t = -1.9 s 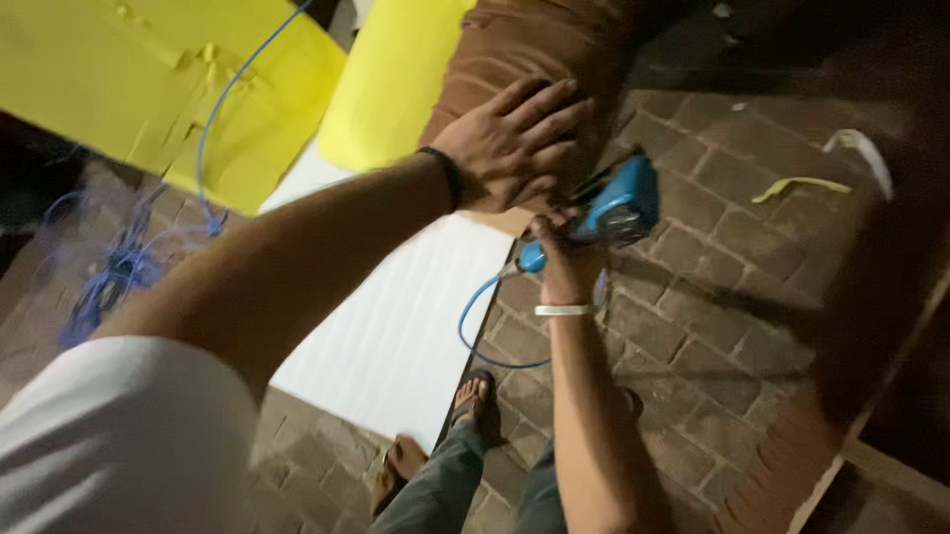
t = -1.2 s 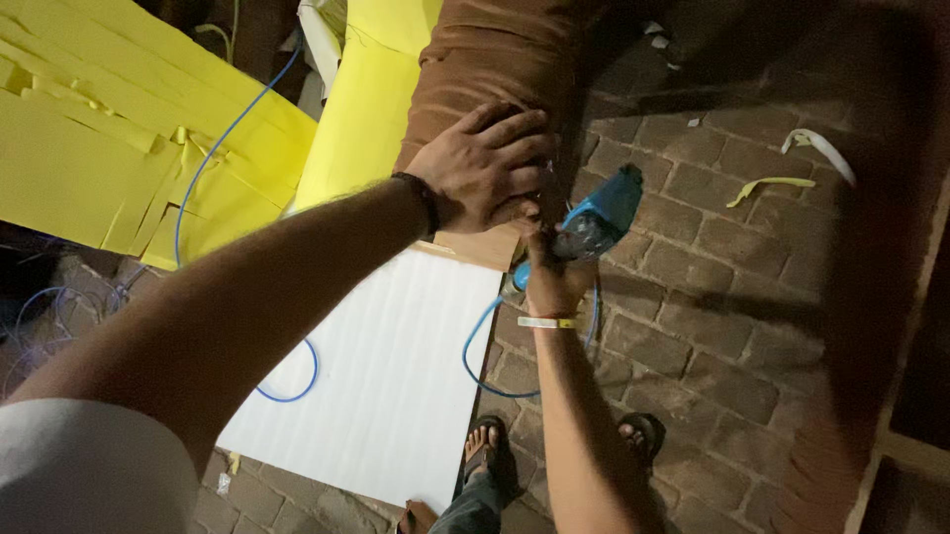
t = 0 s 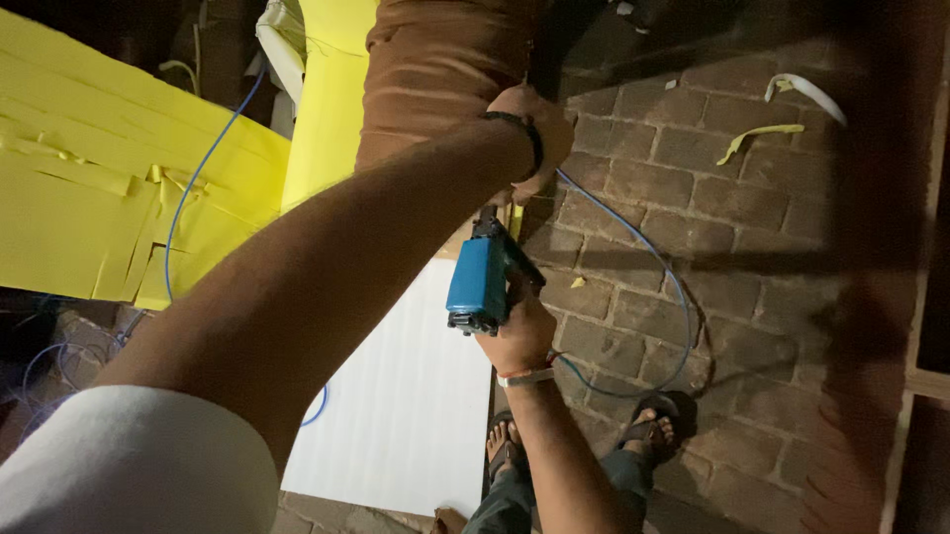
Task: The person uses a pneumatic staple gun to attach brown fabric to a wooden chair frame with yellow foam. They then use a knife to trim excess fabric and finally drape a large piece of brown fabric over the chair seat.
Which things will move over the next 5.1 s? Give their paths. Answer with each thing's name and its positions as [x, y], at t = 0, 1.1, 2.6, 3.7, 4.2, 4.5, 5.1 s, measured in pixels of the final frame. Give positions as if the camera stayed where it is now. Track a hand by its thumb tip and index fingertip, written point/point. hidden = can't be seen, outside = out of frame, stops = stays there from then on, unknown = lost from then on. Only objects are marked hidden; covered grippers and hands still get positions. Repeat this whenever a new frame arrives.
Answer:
blue pneumatic staple gun: [487, 279] [573, 251] [591, 236] [622, 24] outside outside [406, 9]
left hand: [512, 192]/[532, 152] [547, 167]/[571, 96] [539, 122]/[554, 61] [523, 102]/[514, 36] [332, 108]/[294, 93] [338, 135]/[331, 130] [282, 146]/[279, 134]
right hand: [474, 303]/[501, 266] [615, 207]/[586, 215] [620, 181]/[606, 195] outside outside outside [207, 58]/[229, 77]

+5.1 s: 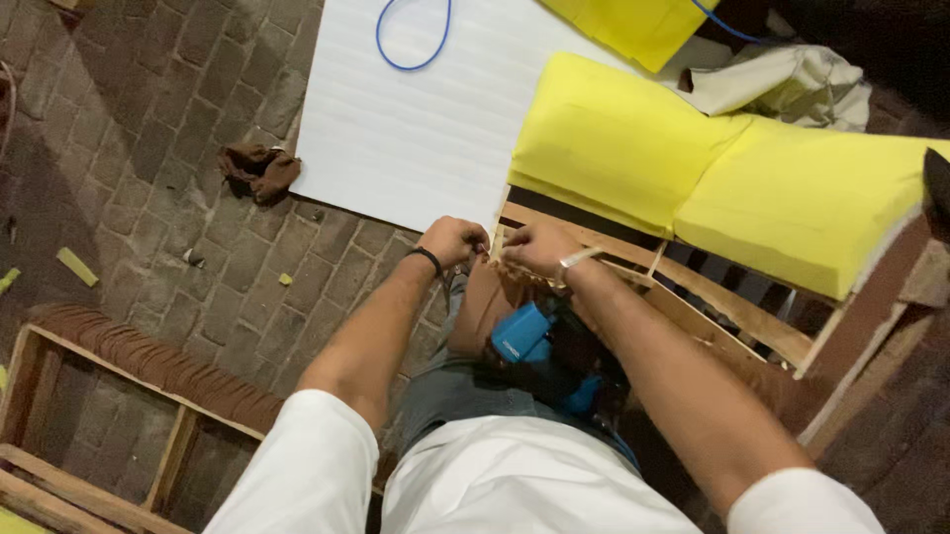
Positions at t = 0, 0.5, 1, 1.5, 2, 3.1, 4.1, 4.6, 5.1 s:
blue pneumatic staple gun: [546, 353] [546, 353] [546, 353] [541, 349] [569, 300] [546, 260] [545, 260] [684, 339] [689, 385]
left hand: [471, 244]/[486, 239] [483, 246]/[470, 244] [486, 248]/[478, 246] [475, 258]/[490, 255] [494, 254]/[498, 269] [490, 255]/[487, 252] [450, 241]/[463, 248] [511, 261]/[506, 255] [590, 355]/[584, 299]
right hand: [497, 252]/[500, 245] [486, 250]/[488, 256] [482, 244]/[489, 251] [540, 377]/[555, 359] [583, 334]/[603, 291] [541, 256]/[546, 262] [540, 258]/[547, 264] [678, 354]/[683, 359] [677, 396]/[680, 419]

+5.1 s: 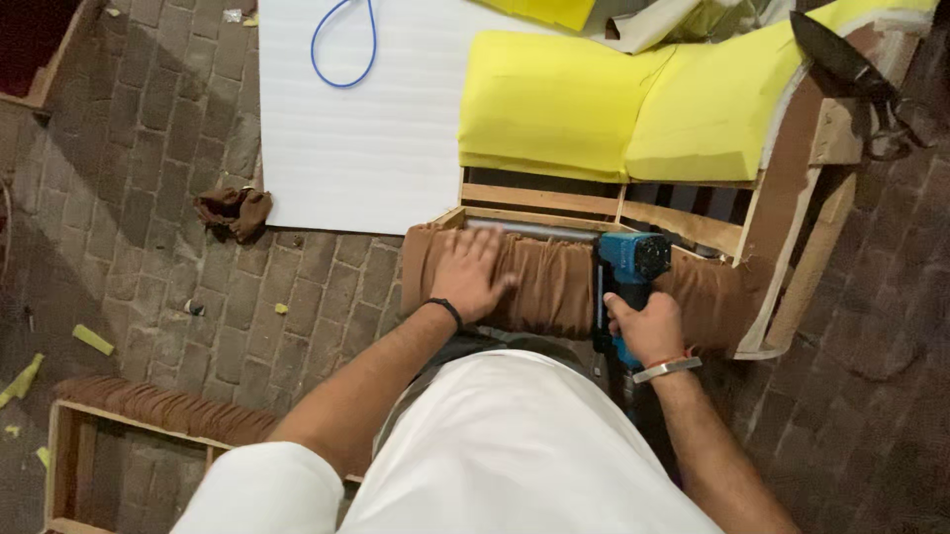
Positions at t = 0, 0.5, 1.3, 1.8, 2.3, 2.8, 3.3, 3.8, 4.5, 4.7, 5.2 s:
blue pneumatic staple gun: [628, 289] [630, 298] [719, 479] [854, 464] [840, 262] [801, 156] [811, 181] stops
left hand: [517, 277]/[501, 226] [460, 303]/[447, 243] [469, 275]/[441, 238] [611, 301]/[580, 255] [666, 302]/[637, 250] [658, 294]/[637, 247] [654, 275]/[637, 248] [716, 277]/[716, 263] [694, 251]/[695, 245] [680, 229]/[668, 206] [723, 278]/[697, 265]
right hand: [608, 296]/[617, 319] [611, 299]/[620, 314] [682, 465]/[689, 485] [807, 457]/[812, 461] [803, 303]/[831, 238] [753, 205]/[765, 148] [740, 275]/[752, 254] [719, 271]/[717, 259] [725, 282]/[725, 279] [727, 281]/[726, 282] [787, 230]/[818, 191]

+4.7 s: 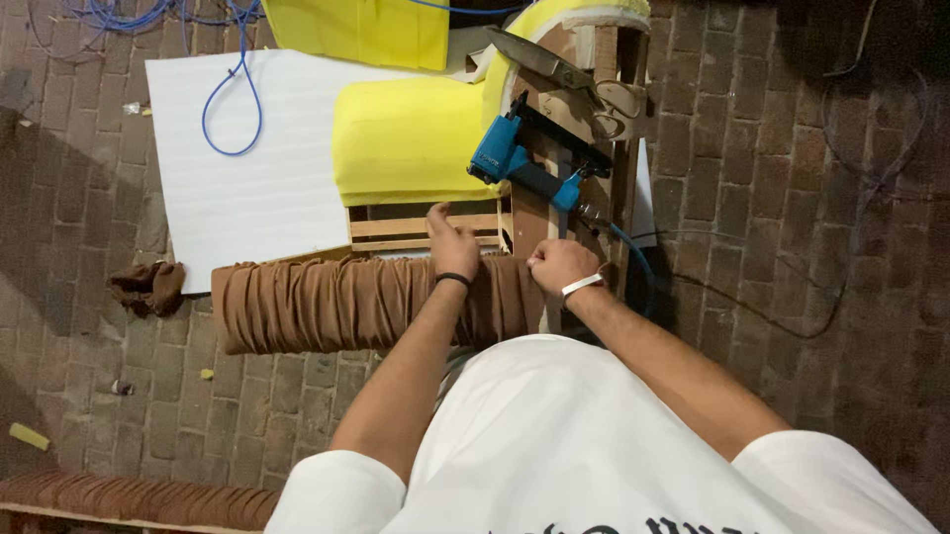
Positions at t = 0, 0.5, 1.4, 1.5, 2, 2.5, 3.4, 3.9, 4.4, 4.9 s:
blue pneumatic staple gun: [534, 157] [529, 150] [569, 279] [566, 281] [564, 279] [564, 338] [618, 335] [689, 223] [694, 210] [748, 112]
left hand: [470, 220]/[456, 202] [524, 259]/[508, 252] [523, 256]/[511, 253] [522, 254]/[511, 252] [481, 256]/[487, 243] [478, 267]/[487, 255] [473, 270]/[475, 260] [481, 247]/[472, 246] [502, 260]/[473, 241] [533, 145]/[501, 140]
right hand: [531, 261]/[535, 263] [541, 202]/[546, 161] [580, 307]/[581, 287] [575, 308]/[580, 293] [565, 311]/[577, 302] [572, 366]/[577, 348] [604, 360]/[619, 347] [668, 250]/[681, 254] [675, 237]/[685, 231] [739, 147]/[729, 108]

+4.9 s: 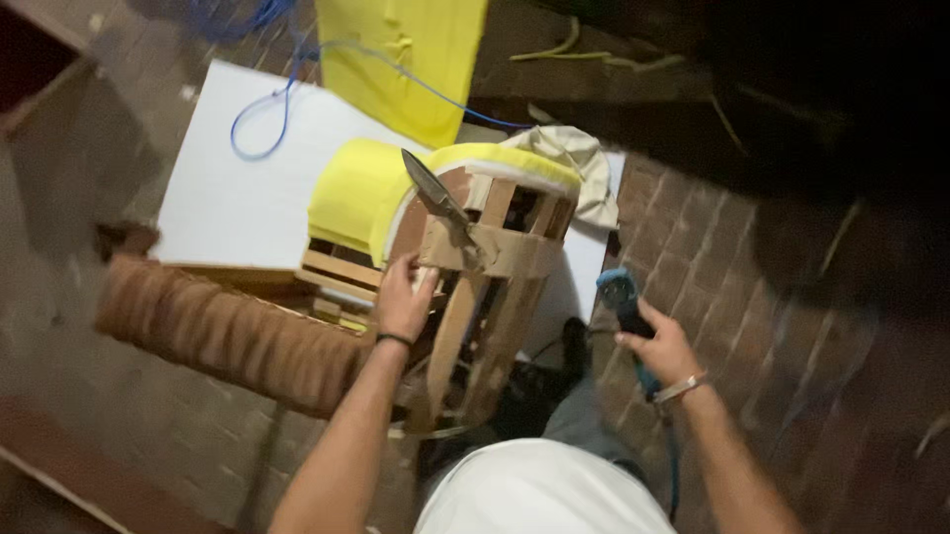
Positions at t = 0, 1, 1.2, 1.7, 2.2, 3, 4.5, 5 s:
blue pneumatic staple gun: [626, 314] [527, 130] [480, 139] [476, 178] [457, 235] [389, 372] [452, 386] [421, 417]
wooden chair frame with yellow foam and brown fabric: [386, 282] [378, 250] [373, 249] [366, 262] [368, 281] [368, 315] [355, 369] [310, 419]
large metal scissors: [448, 212] [427, 198] [423, 192] [413, 244] [381, 319] [307, 466] outside outside
left hand: [432, 271]/[413, 255] [450, 231]/[387, 208] [452, 231]/[389, 208] [440, 285]/[381, 255] [406, 343]/[353, 317] [331, 458]/[293, 445] outside outside
right hand: [615, 342]/[621, 303] [538, 161]/[530, 115] [494, 159]/[487, 126] [494, 201]/[478, 160] [477, 266]/[458, 220] [416, 405]/[383, 350] [477, 406]/[437, 380] [445, 425]/[406, 419]

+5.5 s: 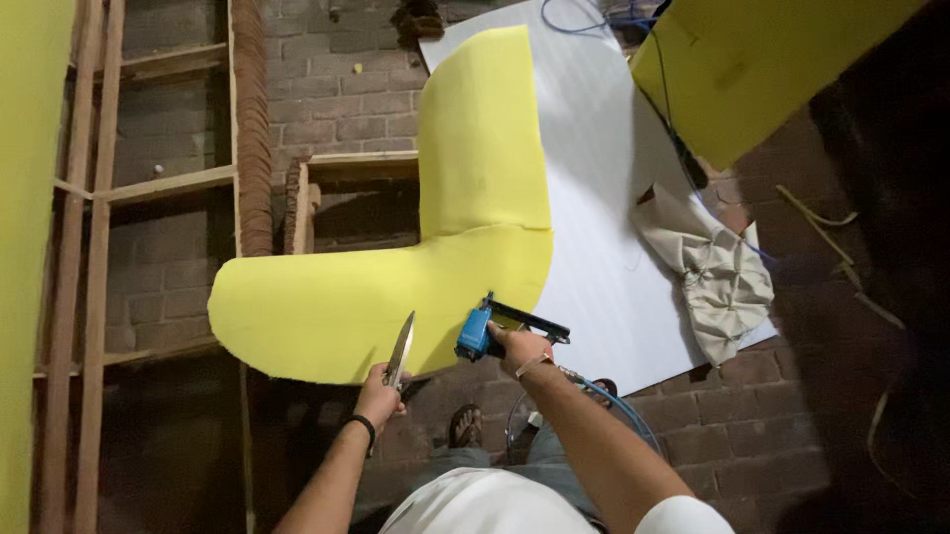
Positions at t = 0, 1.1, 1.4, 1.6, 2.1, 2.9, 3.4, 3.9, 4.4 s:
blue pneumatic staple gun: [502, 331] [603, 379] [674, 412] [700, 426] [694, 413] [708, 351] [677, 194] [464, 60] [438, 69]
large metal scissors: [396, 368] [448, 342] [506, 322] [533, 312] [559, 294] [523, 228] [491, 189] [492, 193] [477, 201]
left hand: [394, 397]/[395, 367] [446, 378]/[451, 349] [508, 344]/[506, 328] [537, 328]/[530, 311] [572, 309]/[558, 299] [543, 228]/[535, 237] [507, 181]/[504, 191] [500, 185]/[501, 194] [497, 198]/[487, 204]
right hand: [510, 352]/[487, 321] [598, 417]/[612, 392] [670, 451]/[682, 440] [694, 456]/[711, 444] [690, 425]/[701, 418] [706, 349]/[697, 354] [682, 198]/[681, 204] [472, 65]/[467, 72] [447, 63]/[435, 49]

